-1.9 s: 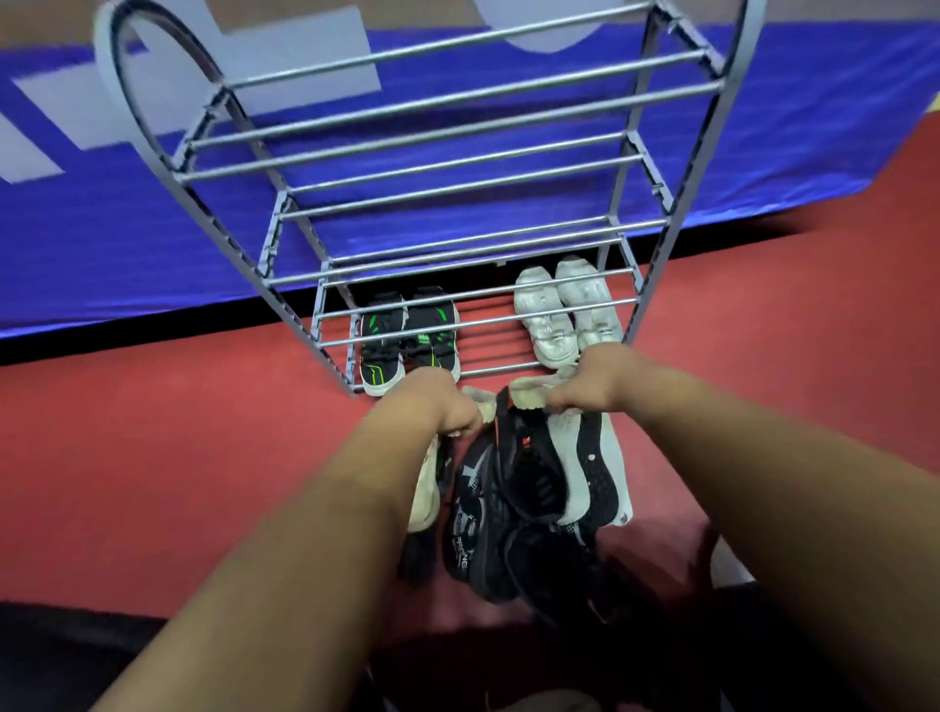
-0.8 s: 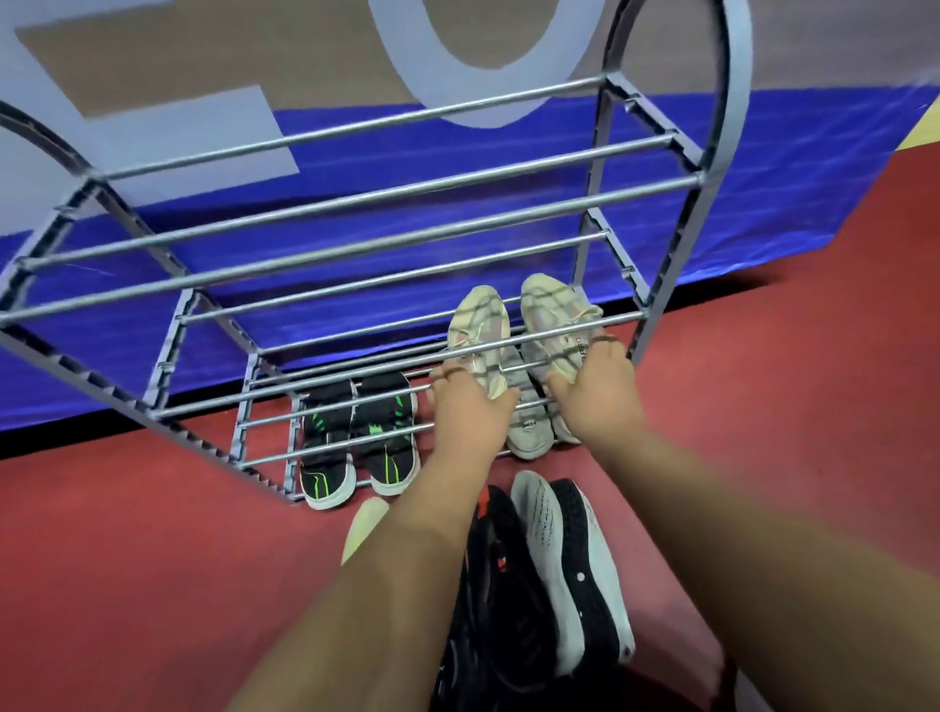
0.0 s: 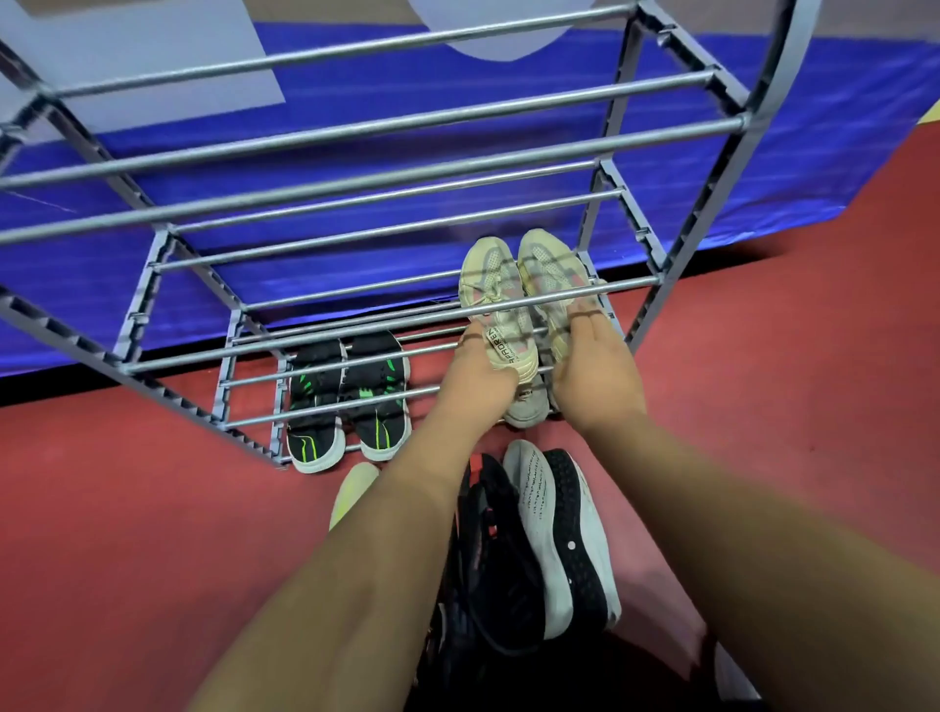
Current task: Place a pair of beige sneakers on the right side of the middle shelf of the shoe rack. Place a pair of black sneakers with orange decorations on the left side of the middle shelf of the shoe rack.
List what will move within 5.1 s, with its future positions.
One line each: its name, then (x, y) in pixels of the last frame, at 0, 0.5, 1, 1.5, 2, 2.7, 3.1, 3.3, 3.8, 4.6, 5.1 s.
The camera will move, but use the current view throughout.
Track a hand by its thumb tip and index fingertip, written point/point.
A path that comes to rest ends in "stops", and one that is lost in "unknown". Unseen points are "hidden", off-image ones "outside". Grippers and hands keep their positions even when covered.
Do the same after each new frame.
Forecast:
black sneaker with orange toe marks: hidden hidden (379, 548) (367, 587) (374, 595) (363, 622) (363, 622) (363, 622) (363, 622) (371, 586) (374, 573)
black sneaker with orange toe marks: (462, 635) (462, 635) (462, 635) (462, 635) (462, 635) (462, 635) (470, 593) (473, 587) (422, 555) (438, 532) (441, 530)
black sneaker with red heel tab: (496, 551) (493, 551) (490, 543) (484, 538) (492, 541) (492, 514) (507, 516) (513, 519) (497, 534) (501, 542) (501, 542)
beige knit sneaker with lime stripe: (352, 495) (352, 553) (306, 582) (261, 590) stops
left hand: (505, 377)/(497, 331) (400, 550)/(408, 544) (369, 586)/(355, 551) (394, 668)/(329, 610) (382, 577)/(356, 579) (453, 582)/(459, 584) (476, 615)/(442, 591) (462, 613)/(447, 599) (395, 580)/(402, 553) (402, 635)/(344, 584) (390, 642)/(321, 568)
right hand: (572, 366)/(571, 326) (488, 513)/(507, 496) (447, 592)/(494, 518) (444, 592)/(493, 515) (462, 586)/(487, 486) (496, 489)/(516, 534) (539, 516)/(541, 522) (543, 512)/(549, 519) (500, 521)/(515, 493) (422, 547)/(449, 566) (427, 533)/(453, 546)

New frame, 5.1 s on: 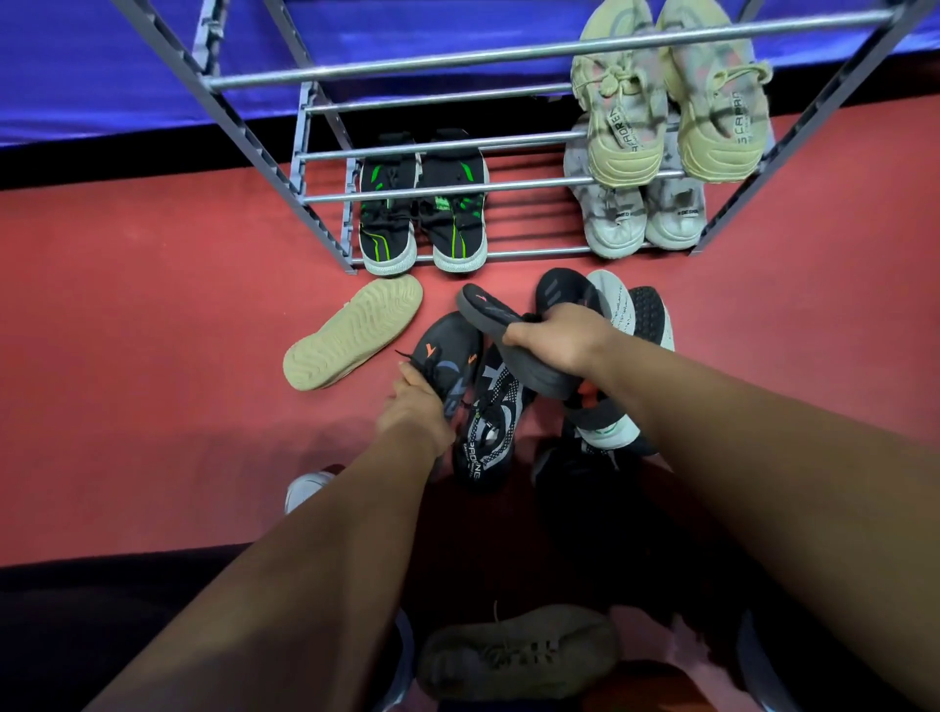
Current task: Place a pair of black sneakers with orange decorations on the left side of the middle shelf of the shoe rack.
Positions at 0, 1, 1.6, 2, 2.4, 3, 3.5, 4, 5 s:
black sneaker with orange toe marks: (445, 370) (325, 146) (346, 74) (348, 90) (334, 93) (342, 136) stops
black sneaker with orange toe marks: (514, 341) (470, 139) (432, 70) (429, 89) (420, 91) (436, 132) stops
black sneaker with red heel tab: (568, 301) (568, 301) (568, 301) (568, 301) (568, 301) (575, 345) (576, 324) (596, 337) (579, 327)
black sneaker with red heel tab: (580, 484) (580, 484) (580, 484) (580, 484) (580, 484) (580, 484) (580, 484) (590, 501) (480, 391)
black sneaker with white stripes: (492, 415) (492, 415) (492, 415) (492, 415) (492, 415) (506, 380) (494, 374) (484, 367) (484, 367)
left hand: (452, 433)/(391, 362) (380, 207)/(353, 199) (398, 144)/(327, 130) (392, 179)/(333, 143) (383, 158)/(327, 153) (529, 438)/(470, 393) (479, 442)/(443, 382) (552, 461)/(554, 450) (543, 367)/(462, 386)
right hand: (508, 331)/(529, 352) (478, 185)/(519, 155) (425, 118)/(467, 151) (411, 192)/(462, 113) (434, 161)/(458, 138) (552, 349)/(614, 310) (552, 392)/(607, 317) (584, 373)/(626, 326) (576, 396)/(615, 300)

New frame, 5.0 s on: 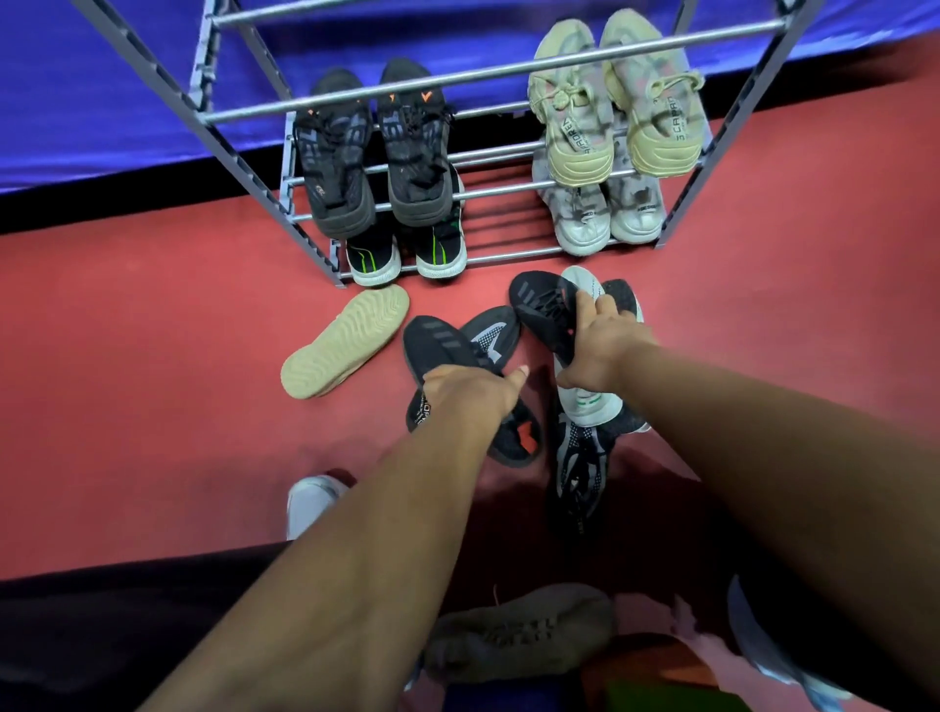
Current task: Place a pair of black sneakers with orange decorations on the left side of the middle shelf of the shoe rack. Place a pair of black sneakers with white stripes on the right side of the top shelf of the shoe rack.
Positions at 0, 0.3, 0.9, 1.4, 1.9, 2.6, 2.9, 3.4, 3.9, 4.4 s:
black sneaker with red heel tab: (551, 314) (550, 315) (556, 311) (539, 204) (430, 25) outside (375, 11) (369, 20) (369, 50) (369, 50)
black sneaker with red heel tab: (467, 385) (466, 384) (450, 363) (306, 289) (191, 96) outside (268, 5) (262, 2) outside (241, 66)
left hand: (523, 356)/(451, 381) (521, 387)/(420, 383) (487, 405)/(403, 374) (352, 300)/(315, 313) (213, 106)/(185, 130) (271, 20)/(227, 36) (283, 32)/(214, 24) (286, 65)/(203, 32) (266, 86)/(163, 28) (366, 281)/(342, 294)
right hand: (554, 379)/(584, 289) (555, 378)/(586, 290) (562, 363)/(589, 301) (570, 235)/(582, 187) (417, 47)/outside outside (331, 75)/outside (324, 65)/outside (376, 95)/(407, 6) (459, 292)/(479, 290)

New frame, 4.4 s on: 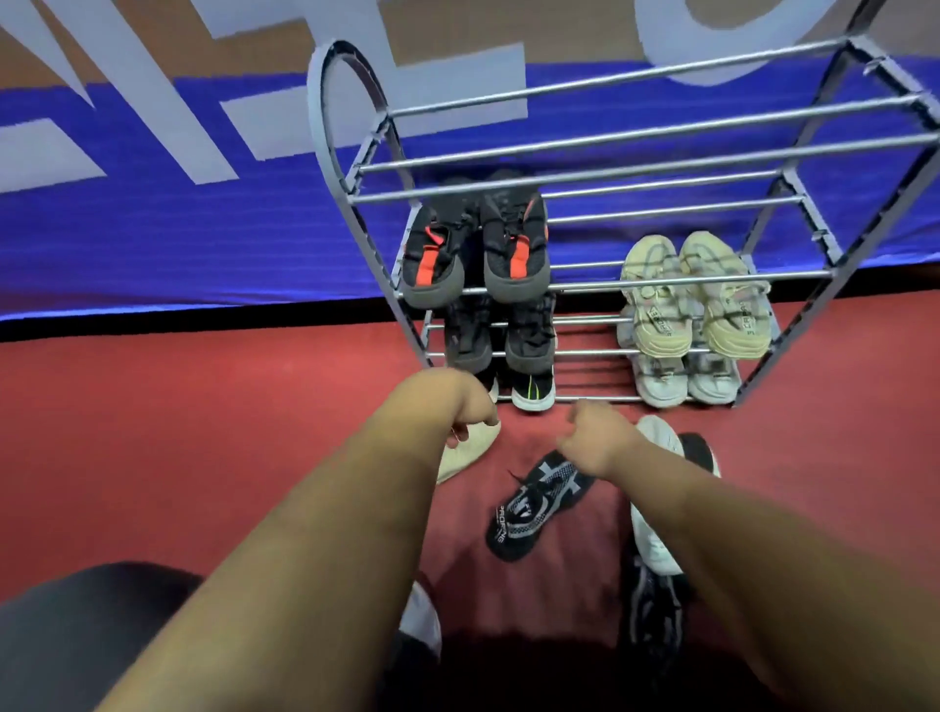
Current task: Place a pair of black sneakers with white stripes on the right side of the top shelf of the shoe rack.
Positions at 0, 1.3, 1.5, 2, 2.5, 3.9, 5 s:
black sneaker with white stripes: (538, 502) (538, 502) (538, 502) (538, 502) (538, 502) (567, 498) (578, 451)
black sneaker with white stripes: (652, 617) (652, 617) (652, 617) (652, 617) (652, 617) (662, 617) (754, 485)
white lace-up sneaker: (655, 492) (601, 486) (579, 486) (582, 493) (622, 506) stops
white lace-up sneaker: (701, 462) (701, 462) (701, 462) (701, 462) (689, 488) stops
beige knit sneaker with lime stripe: (466, 449) (449, 452) (452, 447) (497, 487) (499, 480) (502, 504) (502, 504)
left hand: (490, 419)/(468, 424) (476, 479)/(458, 458) (447, 474)/(413, 454) (502, 519)/(468, 492) (544, 486)/(528, 492) (592, 554)/(533, 513) (598, 469)/(568, 466)
right hand: (559, 436)/(574, 435) (581, 507)/(622, 482) (563, 508)/(603, 479) (570, 531)/(608, 481) (635, 493)/(636, 486) (625, 588)/(684, 608) (731, 483)/(755, 524)

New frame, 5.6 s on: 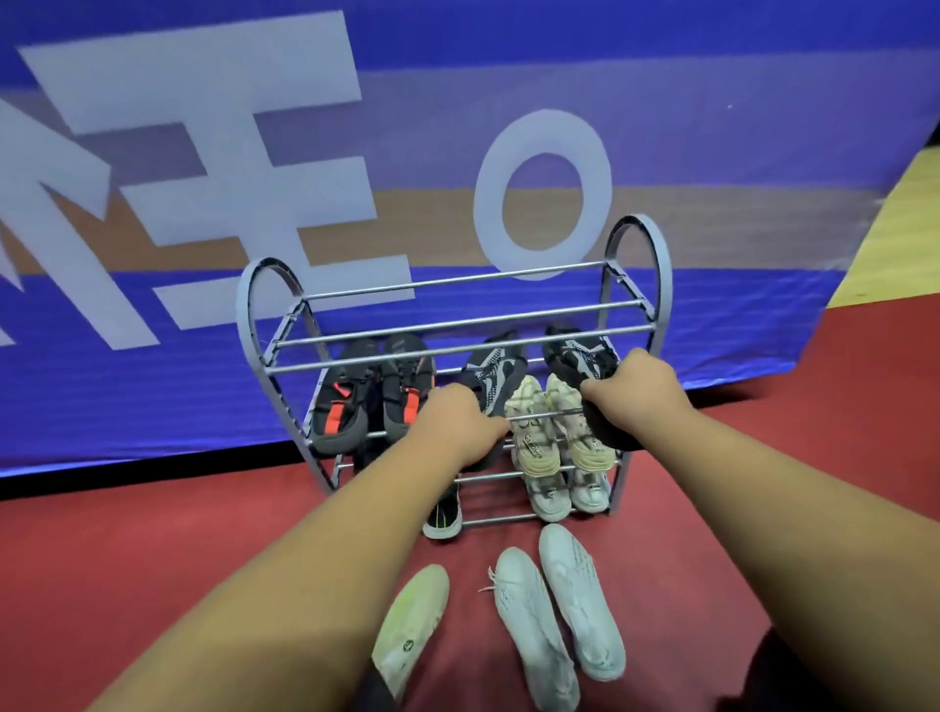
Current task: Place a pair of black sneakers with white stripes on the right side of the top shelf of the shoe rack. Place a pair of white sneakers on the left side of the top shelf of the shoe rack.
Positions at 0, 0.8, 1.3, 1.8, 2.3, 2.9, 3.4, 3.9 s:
black sneaker with white stripes: (489, 389) (522, 370) (526, 373) (529, 374) (553, 358) stops
black sneaker with white stripes: (592, 382) (581, 348) (582, 358) (580, 359) (603, 367) stops
white lace-up sneaker: (532, 628) (532, 628) (532, 628) (532, 628) (532, 628) (530, 617) (514, 604) (512, 595)
white lace-up sneaker: (582, 600) (582, 600) (582, 600) (582, 600) (582, 600) (574, 587) (571, 579) (574, 587)
left hand: (509, 421)/(477, 430) (554, 382)/(512, 389) (561, 401)/(513, 379) (532, 418)/(514, 385) (499, 503)/(478, 516) (589, 698)/(527, 675) (533, 692)/(476, 629) (524, 656)/(477, 624)
right hand: (591, 384)/(618, 391) (578, 365)/(599, 368) (592, 387)/(606, 359) (593, 389)/(606, 363) (598, 438)/(610, 437) (579, 650)/(605, 608) (570, 645)/(601, 583) (568, 632)/(602, 598)

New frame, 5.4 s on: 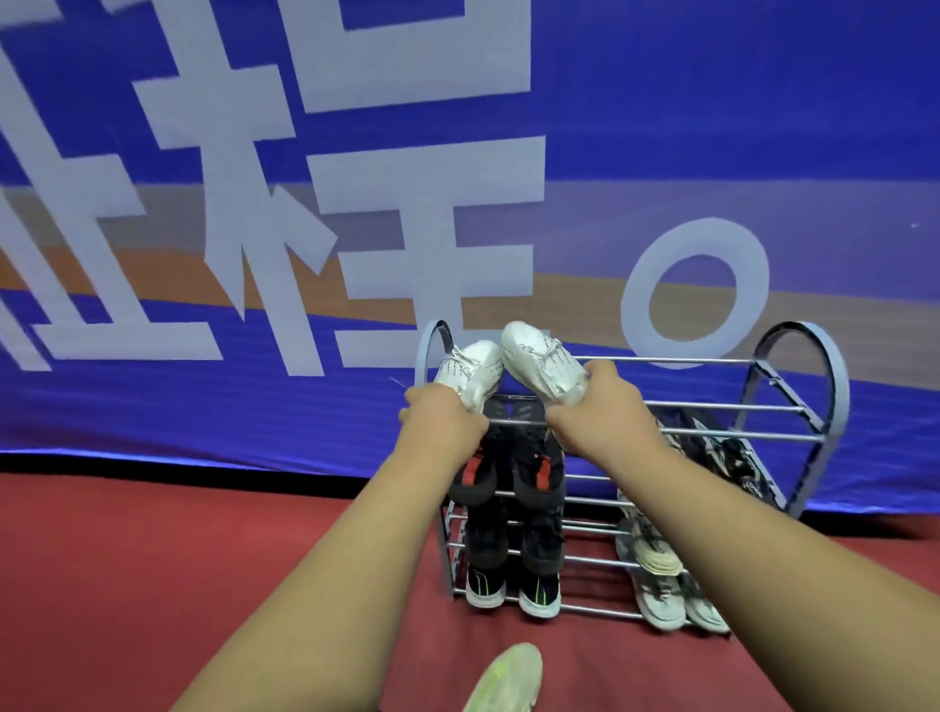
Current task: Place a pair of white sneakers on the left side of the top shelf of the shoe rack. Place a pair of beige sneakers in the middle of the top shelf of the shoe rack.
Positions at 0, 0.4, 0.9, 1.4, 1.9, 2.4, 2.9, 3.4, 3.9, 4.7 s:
white lace-up sneaker: (545, 366) (544, 355) (535, 367) (525, 371) (532, 383) hidden hidden hidden hidden hidden
beige knit sneaker with lime stripe: (505, 683) (505, 683) (505, 683) (505, 683) (505, 683) (510, 691) (504, 694) stops
left hand: (468, 419)/(436, 408) (484, 394)/(443, 385) (486, 392)/(450, 382) (483, 401)/(453, 389) (466, 532)/(449, 534) outside outside outside/(460, 709) outside outside
right hand: (555, 410)/(580, 384) (544, 385)/(571, 371) (525, 408)/(555, 380) (501, 415)/(533, 393) (557, 512)/(563, 494) outside outside outside outside/(582, 706) outside

